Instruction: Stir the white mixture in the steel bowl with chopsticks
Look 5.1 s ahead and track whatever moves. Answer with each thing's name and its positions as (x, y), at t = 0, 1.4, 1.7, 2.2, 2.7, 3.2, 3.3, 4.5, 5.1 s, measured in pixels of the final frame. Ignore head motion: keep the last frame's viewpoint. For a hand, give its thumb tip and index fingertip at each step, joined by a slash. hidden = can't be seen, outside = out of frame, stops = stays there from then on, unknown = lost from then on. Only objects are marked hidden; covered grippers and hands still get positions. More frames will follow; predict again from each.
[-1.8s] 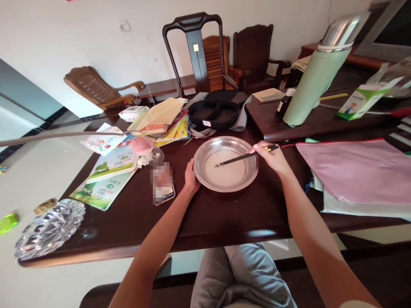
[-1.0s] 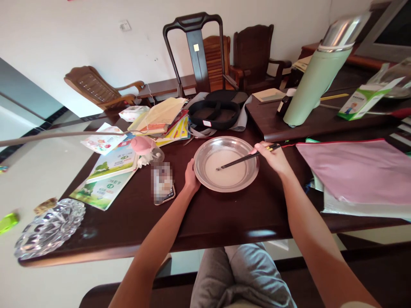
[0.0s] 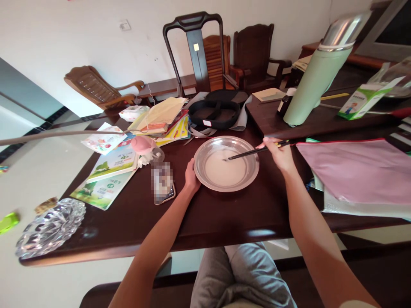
right hand: (263, 138)/(258, 149) (263, 138)/(261, 152) (264, 137)/(261, 149) (265, 137)/(262, 151) (256, 144)/(254, 154) (257, 142)/(255, 151) (262, 138)/(259, 148) (258, 141)/(256, 150) (267, 136)/(263, 150)

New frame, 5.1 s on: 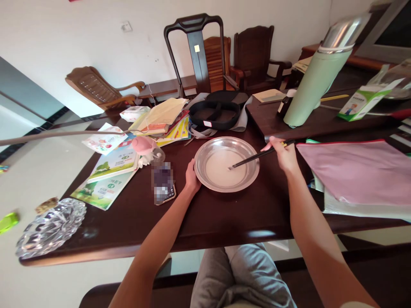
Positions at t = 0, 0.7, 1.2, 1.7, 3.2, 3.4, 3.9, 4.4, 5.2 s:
pair of black chopsticks: (263, 153) (256, 151) (265, 150) (265, 153) (256, 151) (261, 155) (255, 154) stops
right hand: (268, 136)/(264, 150) (260, 141)/(256, 150) (268, 136)/(264, 148) (270, 136)/(265, 150) (260, 141)/(257, 150) (265, 139)/(262, 151) (259, 142)/(257, 153) (262, 141)/(258, 150) (258, 143)/(256, 151)

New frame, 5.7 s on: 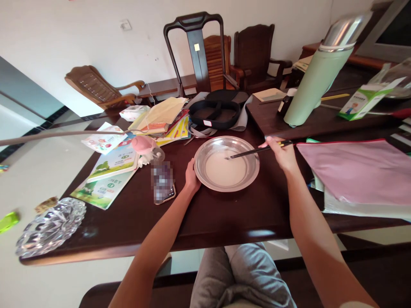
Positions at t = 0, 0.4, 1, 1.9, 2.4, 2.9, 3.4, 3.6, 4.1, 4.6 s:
pair of black chopsticks: (261, 150) (264, 150) (258, 156) (253, 156) (255, 151) (261, 150) (265, 154) (254, 155) (259, 150) (266, 152)
right hand: (265, 137)/(261, 148) (266, 137)/(262, 148) (261, 140)/(259, 152) (257, 144)/(255, 153) (259, 142)/(256, 150) (265, 138)/(262, 149) (268, 136)/(264, 150) (257, 144)/(255, 152) (264, 139)/(260, 148) (270, 136)/(265, 148)

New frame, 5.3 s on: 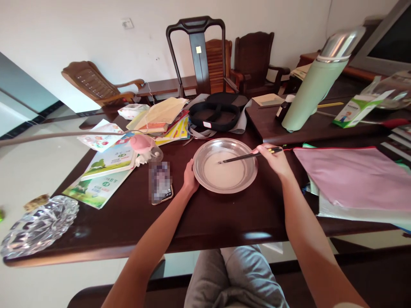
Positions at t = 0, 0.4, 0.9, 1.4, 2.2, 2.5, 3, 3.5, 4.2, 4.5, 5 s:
pair of black chopsticks: (252, 156) (252, 156) (260, 154) (261, 158) (262, 157) (259, 154) (263, 157) (256, 160) (263, 155) (254, 154) (260, 154)
right hand: (257, 147)/(254, 154) (256, 147)/(255, 155) (265, 141)/(261, 153) (266, 141)/(263, 154) (266, 140)/(263, 154) (265, 141)/(261, 153) (267, 140)/(263, 153) (261, 144)/(258, 156) (267, 140)/(263, 153) (258, 145)/(256, 154) (267, 140)/(262, 152)

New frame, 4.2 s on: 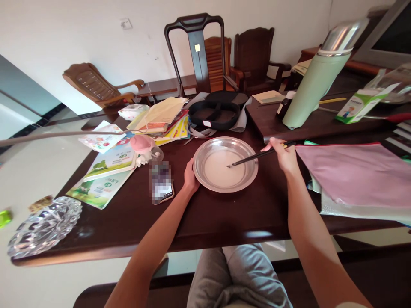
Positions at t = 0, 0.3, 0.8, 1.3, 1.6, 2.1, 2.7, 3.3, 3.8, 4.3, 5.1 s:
pair of black chopsticks: (263, 153) (254, 153) (260, 152) (259, 155) (255, 154) (260, 152) (253, 159) (256, 151) (260, 153) (257, 158) (258, 157)
right hand: (267, 138)/(263, 151) (258, 143)/(256, 152) (267, 138)/(262, 150) (264, 141)/(260, 153) (259, 144)/(257, 154) (266, 139)/(262, 151) (258, 145)/(256, 157) (260, 142)/(256, 151) (265, 139)/(261, 152) stops

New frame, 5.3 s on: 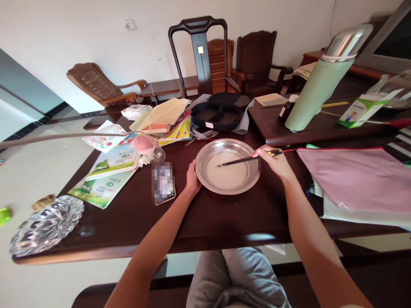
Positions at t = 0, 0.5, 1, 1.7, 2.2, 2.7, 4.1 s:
pair of black chopsticks: (252, 158) (258, 155) (264, 158) (255, 156) (262, 156) (261, 159) (252, 160)
right hand: (256, 150)/(254, 157) (263, 145)/(259, 154) (268, 142)/(265, 155) (259, 148)/(256, 156) (267, 143)/(263, 154) (265, 144)/(262, 156) (258, 149)/(255, 158)

